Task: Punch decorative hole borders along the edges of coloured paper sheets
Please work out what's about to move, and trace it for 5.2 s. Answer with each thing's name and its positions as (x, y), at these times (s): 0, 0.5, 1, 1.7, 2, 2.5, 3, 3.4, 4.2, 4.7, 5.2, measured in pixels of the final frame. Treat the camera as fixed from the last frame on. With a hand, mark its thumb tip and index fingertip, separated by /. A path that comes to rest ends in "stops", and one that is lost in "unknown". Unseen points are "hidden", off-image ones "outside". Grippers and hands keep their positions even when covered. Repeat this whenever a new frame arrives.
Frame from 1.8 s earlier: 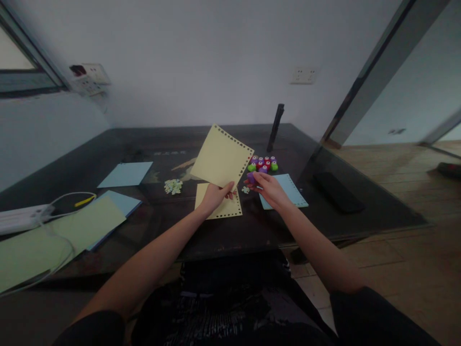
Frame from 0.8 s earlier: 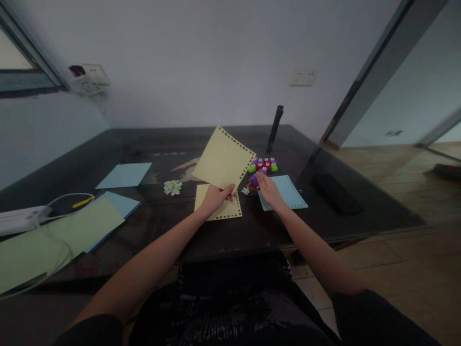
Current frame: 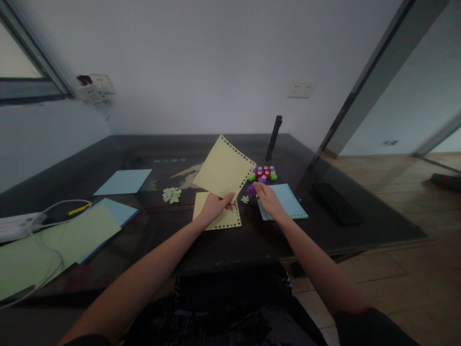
yellow punched paper sheet: (224, 168) (230, 167) (235, 167) (274, 198) (283, 198) (283, 200) (283, 201) (285, 203) (287, 203) (282, 204) (282, 204)
purple craft punch: (252, 190) (256, 190) (252, 187) (282, 175) (278, 175) stops
left hand: (234, 195)/(233, 204) (229, 190)/(230, 197) (229, 189)/(224, 183) (253, 211)/(250, 203) (263, 207)/(260, 201) (259, 207)/(253, 193) (267, 208)/(265, 206) (261, 204)/(261, 200) (263, 206)/(263, 198) (219, 188)/(222, 184) (211, 207)/(209, 190)
right hand: (254, 184)/(252, 192) (254, 182)/(249, 186) (249, 190)/(248, 182) (277, 180)/(277, 175) (274, 181)/(274, 176) (275, 176)/(278, 173) (283, 187)/(284, 186) (286, 187)/(287, 186) (287, 187)/(286, 187) (262, 180)/(261, 178) (228, 201)/(228, 189)

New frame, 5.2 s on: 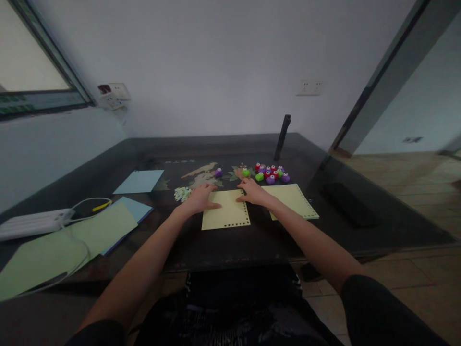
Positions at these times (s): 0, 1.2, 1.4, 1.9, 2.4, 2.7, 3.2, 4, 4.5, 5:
yellow punched paper sheet: (225, 209) (229, 193) (232, 188) (231, 180) (236, 174) (248, 158) (274, 150) (276, 155) stops
green craft punch: (246, 173) (246, 173) (246, 173) (246, 173) (246, 173) (246, 173) (246, 173) (240, 176) (235, 178) (232, 178)
left hand: (220, 207)/(218, 190) (216, 184)/(219, 180) (219, 189)/(222, 190) (216, 185)/(217, 186) unknown
right hand: (236, 201)/(237, 189) (244, 182)/(244, 183) (246, 178)/(247, 179) (241, 188)/(243, 188) (244, 185)/(246, 186) (252, 173)/(253, 174) (270, 170)/(271, 168) (269, 175)/(270, 174) (266, 177)/(266, 175) (266, 177)/(265, 174)

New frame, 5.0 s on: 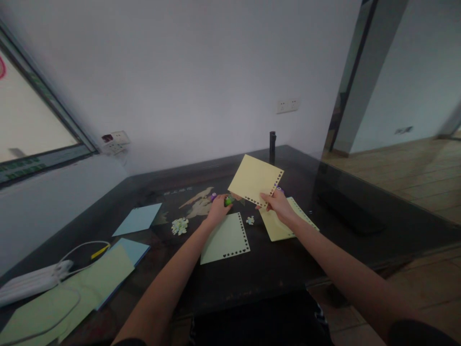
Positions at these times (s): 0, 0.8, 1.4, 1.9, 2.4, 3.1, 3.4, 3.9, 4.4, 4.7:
purple craft punch: (213, 197) (213, 197) (213, 197) (213, 197) (213, 197) (215, 198) (215, 199) (216, 194) (235, 204) (238, 205)
left hand: (230, 205)/(229, 196) (230, 204)/(229, 198) (232, 205)/(230, 199) (232, 205)/(230, 199) (230, 200)/(229, 196) (217, 201)/(215, 196) (218, 201)/(216, 197) (220, 197)/(218, 191) (232, 204)/(232, 200) (239, 207)/(238, 203)

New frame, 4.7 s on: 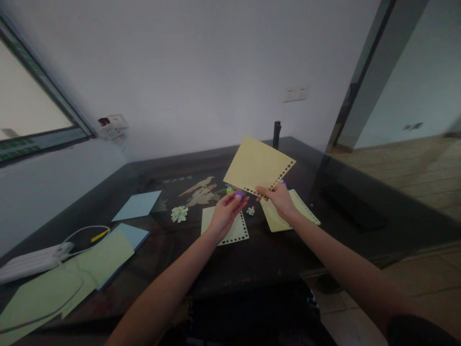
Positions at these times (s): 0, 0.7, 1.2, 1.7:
yellow punched paper sheet: (258, 166) (255, 167) (250, 179) (250, 174)
right hand: (255, 188)/(256, 189) (253, 189)/(254, 190) (252, 193)/(252, 193) (251, 197)/(250, 193)

